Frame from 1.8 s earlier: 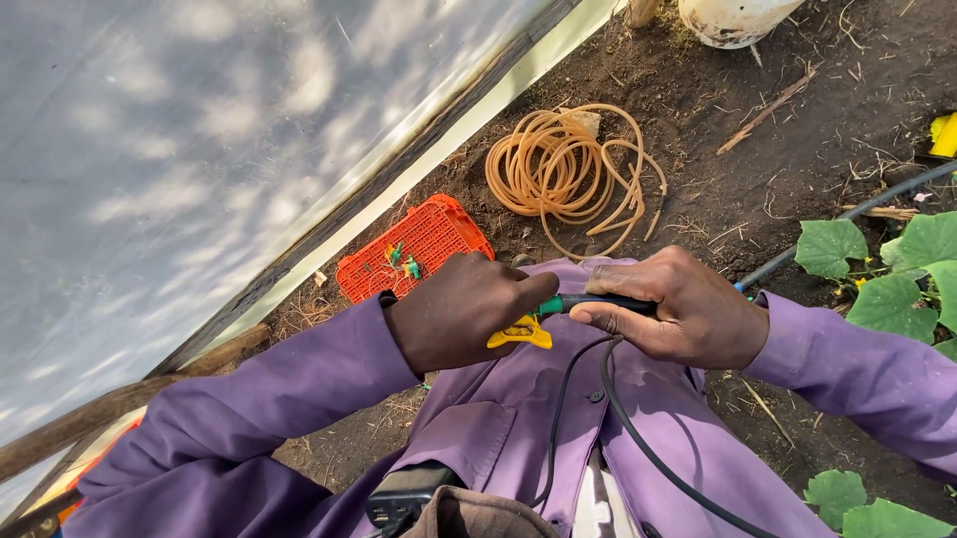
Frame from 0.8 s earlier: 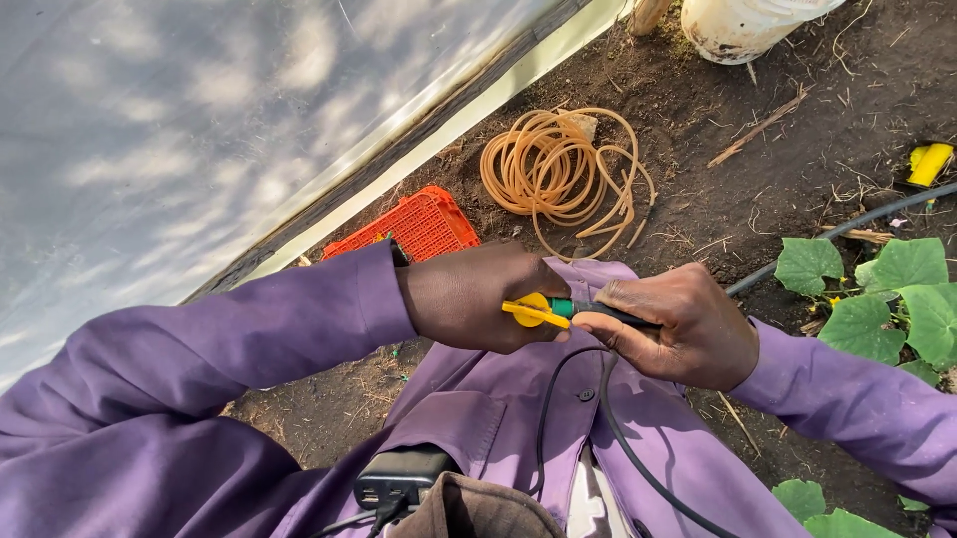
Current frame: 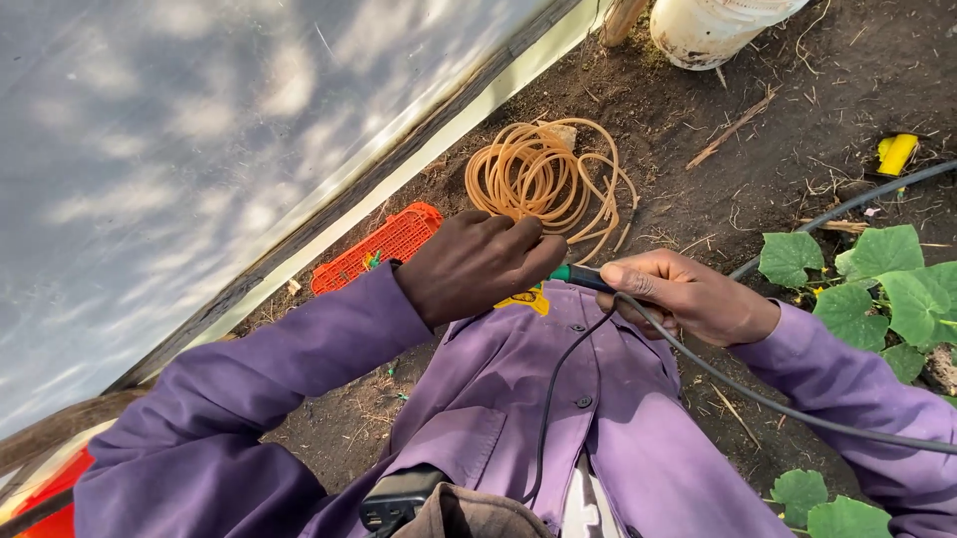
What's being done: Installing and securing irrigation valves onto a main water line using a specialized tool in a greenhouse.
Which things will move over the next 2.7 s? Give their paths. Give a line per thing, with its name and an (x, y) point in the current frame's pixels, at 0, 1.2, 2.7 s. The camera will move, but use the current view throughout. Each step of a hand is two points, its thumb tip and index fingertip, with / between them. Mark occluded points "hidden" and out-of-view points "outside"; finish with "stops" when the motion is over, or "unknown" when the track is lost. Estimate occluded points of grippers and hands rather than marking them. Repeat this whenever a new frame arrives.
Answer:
green valve with yellow handle: (538, 287) (581, 245) (641, 251)
short black pipe piece: (595, 279) (619, 286) (625, 270)
red plastic crate: (377, 251) (377, 251) (448, 241)
left hand: (529, 249)/(544, 247) (588, 253)/(574, 205) (460, 236)/(456, 233)
right hand: (602, 266)/(615, 317) (631, 280)/(608, 301) (624, 267)/(612, 272)

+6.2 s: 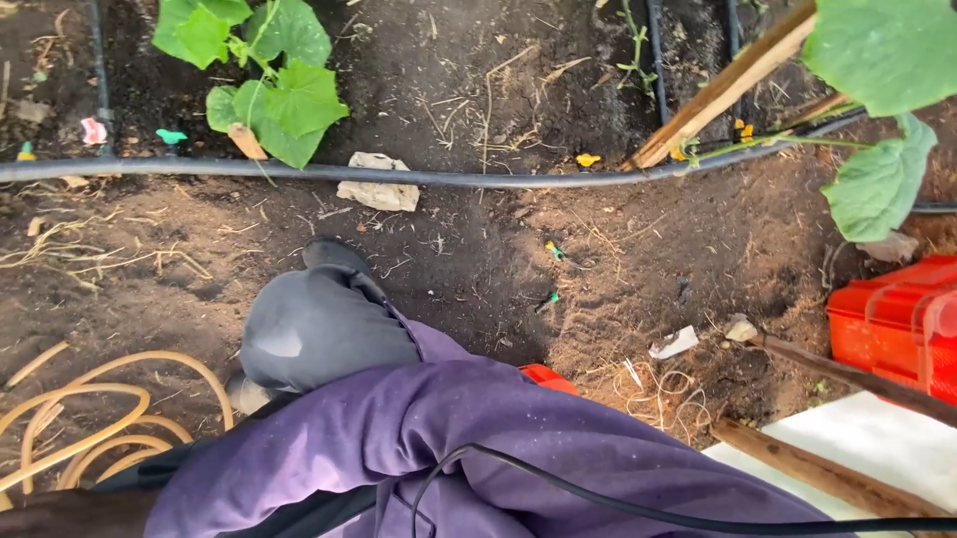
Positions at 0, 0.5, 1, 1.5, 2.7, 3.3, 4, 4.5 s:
green valve with yellow handle: hidden outside outside (123, 410) (329, 385) (241, 287) (213, 260) (130, 169)
short black pipe piece: hidden outside outside (174, 513) (299, 449) (178, 405) (172, 377) (101, 347)
coiled orange hose: (97, 433) (97, 433) (97, 433) (97, 433) (97, 433) (97, 433) (118, 536) outside

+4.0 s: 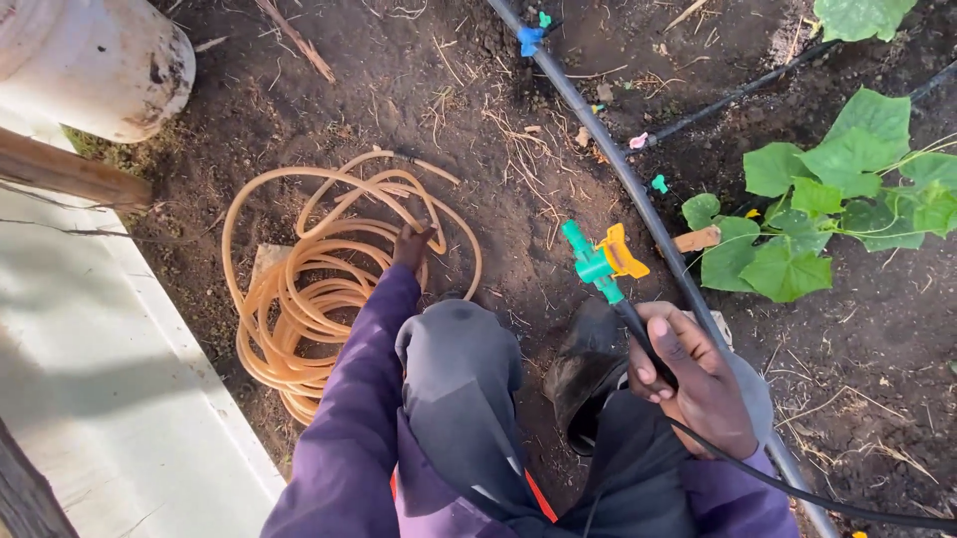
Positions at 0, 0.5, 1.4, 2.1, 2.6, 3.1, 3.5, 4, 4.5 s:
green valve with yellow handle: (598, 263) (656, 189) hidden (496, 161) (496, 161) (496, 161) (496, 161) (481, 156) (483, 114)
short black pipe piece: (643, 338) (668, 289) (509, 194) (441, 189) (471, 168) (565, 75) (509, 170) (476, 167) (529, 97)
coiled orange hose: (326, 284) (358, 306) (318, 381) (315, 335) (295, 342) (309, 287) (349, 216) (350, 231) (301, 246)
left hand: (434, 228)/(425, 227) (296, 170)/(308, 172) (54, 316)/(83, 307) (114, 272)/(150, 251) (380, 266)/(437, 263) (377, 169)/(387, 161) (325, 177)/(347, 178) (272, 176)/(293, 177) (382, 155)/(392, 162)
right hand: (659, 330)/(631, 320) (640, 280)/(632, 295) (489, 201)/(476, 205) (422, 196)/(423, 218) (441, 173)/(441, 211) (533, 99)/(527, 97) (515, 181)/(520, 176) (492, 181)/(492, 174) (485, 128)/(520, 131)

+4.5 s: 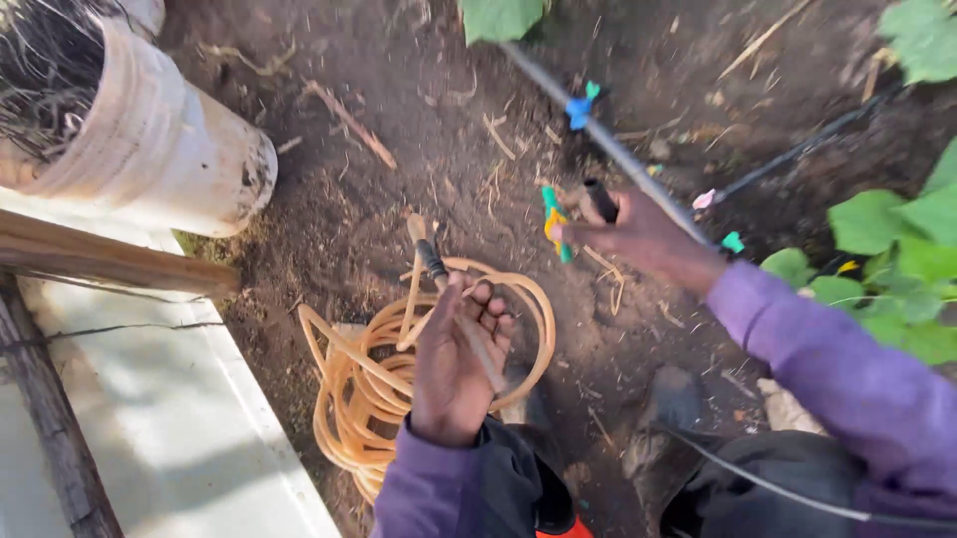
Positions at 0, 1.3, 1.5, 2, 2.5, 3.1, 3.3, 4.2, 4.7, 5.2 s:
green valve with yellow handle: (556, 224) (532, 316) (537, 333) (542, 338) (549, 346) (552, 352) (548, 339) (545, 336) (590, 335) (576, 348)
short black pipe piece: (601, 200) (635, 405) (612, 437) (622, 423) (614, 417) (609, 410) (610, 400) (627, 404) (680, 372) (656, 394)
coiled orange hose: (389, 374) (384, 469) (381, 478) (385, 474) (389, 477) (386, 478) (383, 466) stops
left hand: (462, 281)/(471, 286) (508, 296)/(507, 267) (491, 298)/(512, 290) (515, 292)/(519, 293) (522, 298)/(518, 287) (526, 300)/(518, 282) (520, 297)/(519, 281) (519, 298)/(518, 282) (541, 307)/(539, 293) (536, 290)/(550, 286)
right hand: (557, 234)/(592, 232) (619, 420)/(623, 437) (613, 433)/(600, 459) (605, 427)/(595, 416) (594, 407)/(595, 413) (593, 403)/(583, 416) (607, 396)/(594, 399) (633, 366)/(620, 379) (682, 343)/(688, 356) (648, 365)/(661, 376)

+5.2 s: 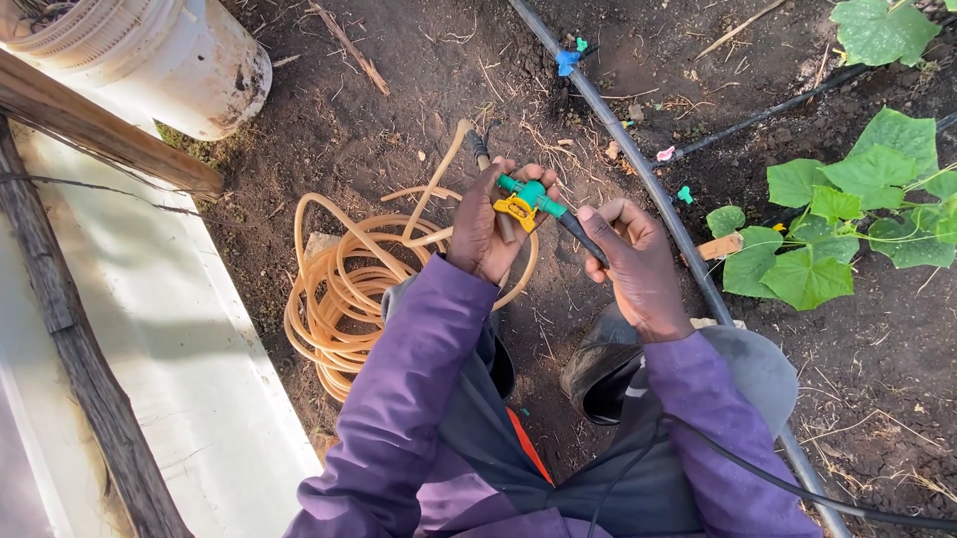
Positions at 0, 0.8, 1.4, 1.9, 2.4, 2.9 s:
green valve with yellow handle: (526, 200) (512, 204) (506, 206) stops
short black pipe piece: (585, 239) (558, 235) (563, 251) stops
left hand: (501, 162)/(513, 162) (487, 159)/(500, 171) (485, 156)/(496, 169) (487, 162)/(497, 169) (491, 163)/(501, 165) (488, 163)/(493, 170)
right hand: (581, 212)/(591, 226) (555, 239)/(562, 235) (538, 245)/(546, 237) (539, 241)/(548, 238) (538, 241)/(549, 238) (539, 254)/(545, 239)

